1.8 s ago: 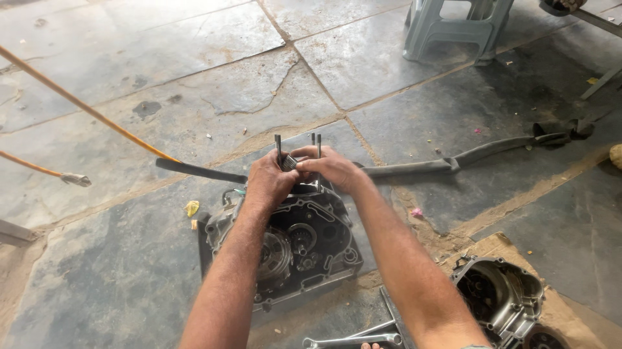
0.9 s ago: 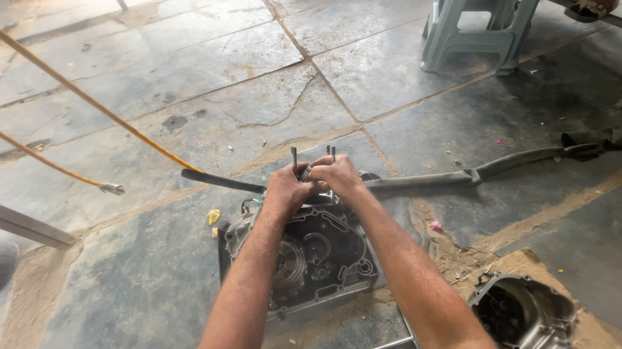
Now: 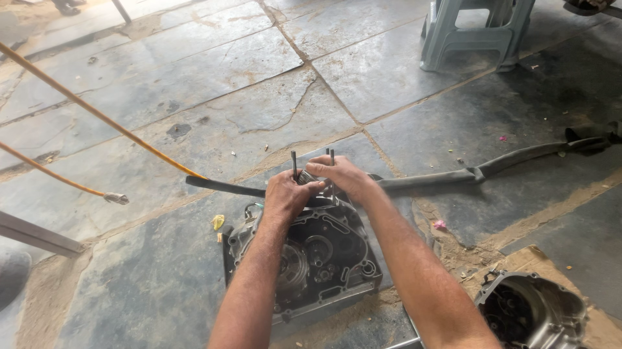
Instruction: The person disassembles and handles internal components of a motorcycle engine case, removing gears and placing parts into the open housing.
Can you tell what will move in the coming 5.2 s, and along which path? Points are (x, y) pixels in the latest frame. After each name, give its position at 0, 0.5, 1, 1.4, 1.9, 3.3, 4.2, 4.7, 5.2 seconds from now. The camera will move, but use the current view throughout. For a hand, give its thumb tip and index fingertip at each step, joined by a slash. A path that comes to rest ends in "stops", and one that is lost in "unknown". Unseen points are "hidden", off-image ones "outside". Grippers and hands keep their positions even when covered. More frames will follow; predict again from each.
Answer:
left hand: (321, 184)/(312, 184) (321, 183)/(312, 184) (319, 183)/(307, 188) (324, 186)/(307, 184) (325, 184)/(305, 183) (322, 192)/(300, 172) (317, 190)/(296, 170) stops
right hand: (307, 166)/(307, 167) (308, 172)/(312, 168) (310, 184)/(315, 167) (309, 182)/(314, 164) (306, 183)/(309, 160) (318, 174)/(316, 159) (314, 181)/(317, 153) (321, 179)/(318, 157) outside/(604, 154)

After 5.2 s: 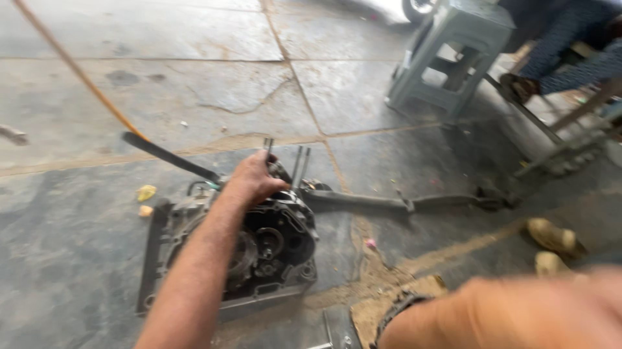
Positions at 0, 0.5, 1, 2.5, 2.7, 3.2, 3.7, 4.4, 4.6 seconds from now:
left hand: (287, 187)/(271, 158) (283, 184)/(267, 158) (286, 181)/(269, 158) (279, 173)/(266, 152) (280, 172)/(267, 153) (281, 180)/(270, 154) (278, 170)/(268, 147) (271, 158)/(272, 153) (272, 157)/(272, 155)
right hand: outside/(579, 205) outside unknown

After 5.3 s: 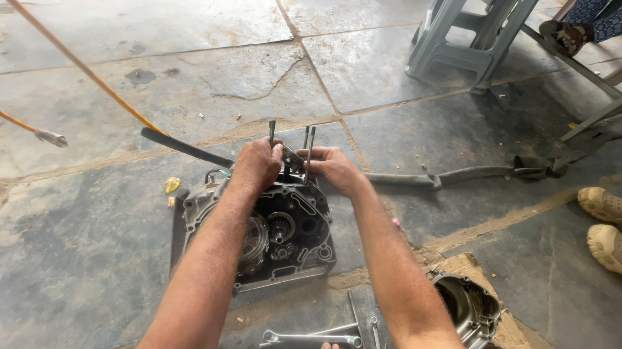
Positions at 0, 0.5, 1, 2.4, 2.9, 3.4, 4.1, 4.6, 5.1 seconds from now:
left hand: (278, 147)/(278, 146) (277, 147)/(275, 143) (279, 145)/(275, 140) (282, 146)/(278, 140) (283, 145)/(278, 140) (304, 170)/(281, 140) (301, 167)/(280, 143) (301, 164)/(283, 144) (306, 169)/(279, 137)
right hand: (300, 164)/(297, 155) (301, 162)/(299, 155) (301, 165)/(298, 156) (304, 160)/(303, 152) (305, 164)/(302, 156) (297, 169)/(301, 148) (298, 170)/(299, 156) (299, 165)/(300, 144) (297, 168)/(300, 141)

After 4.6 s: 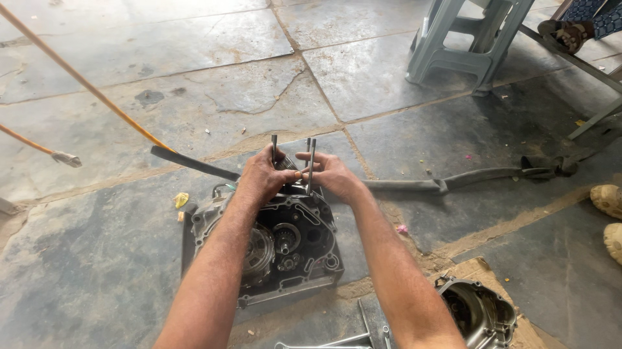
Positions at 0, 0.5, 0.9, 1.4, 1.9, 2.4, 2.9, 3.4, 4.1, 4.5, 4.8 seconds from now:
right hand: (298, 177)/(298, 156) (296, 180)/(299, 153) (296, 178)/(297, 157) (295, 176)/(298, 159) (301, 175)/(302, 161) (302, 161)/(290, 148) (300, 177)/(279, 160) (294, 183)/(278, 160) (301, 177)/(281, 160) (302, 177)/(285, 164) (298, 152)/(297, 133)

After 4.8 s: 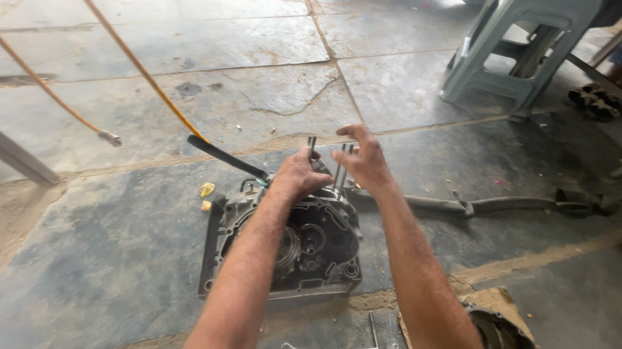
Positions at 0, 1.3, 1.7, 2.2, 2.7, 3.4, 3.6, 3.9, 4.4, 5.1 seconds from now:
small silver metal piston: (319, 166) (326, 171) (325, 171) (325, 171) (325, 172) (325, 172) (326, 172) (325, 170) (329, 170) (333, 171)
left hand: (330, 182)/(315, 157) (326, 190)/(307, 132) (328, 190)/(306, 132) (325, 190)/(306, 133) (325, 191)/(306, 134) (325, 191)/(306, 135) (328, 190)/(306, 135) (332, 190)/(319, 152) (337, 185)/(326, 162) (338, 181)/(326, 160)
right hand: (336, 154)/(338, 136) (338, 186)/(330, 156) (340, 188)/(331, 155) (337, 188)/(330, 149) (337, 185)/(331, 157) (341, 189)/(329, 157) (340, 190)/(329, 158) (335, 190)/(331, 157) stops

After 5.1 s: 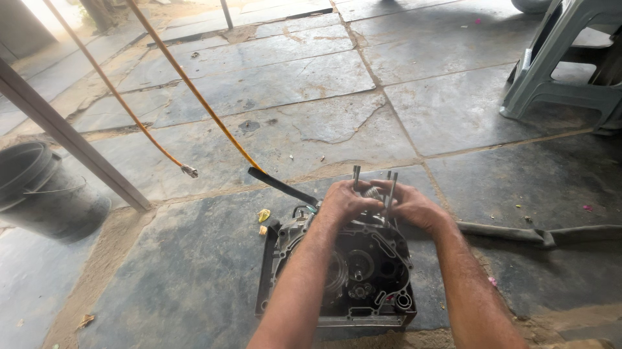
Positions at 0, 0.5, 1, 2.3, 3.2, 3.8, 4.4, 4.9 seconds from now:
left hand: (379, 206)/(367, 186) (380, 211)/(370, 192) (380, 211)/(369, 193) (380, 212)/(373, 195) (377, 210)/(368, 193) (378, 209)/(367, 197) stops

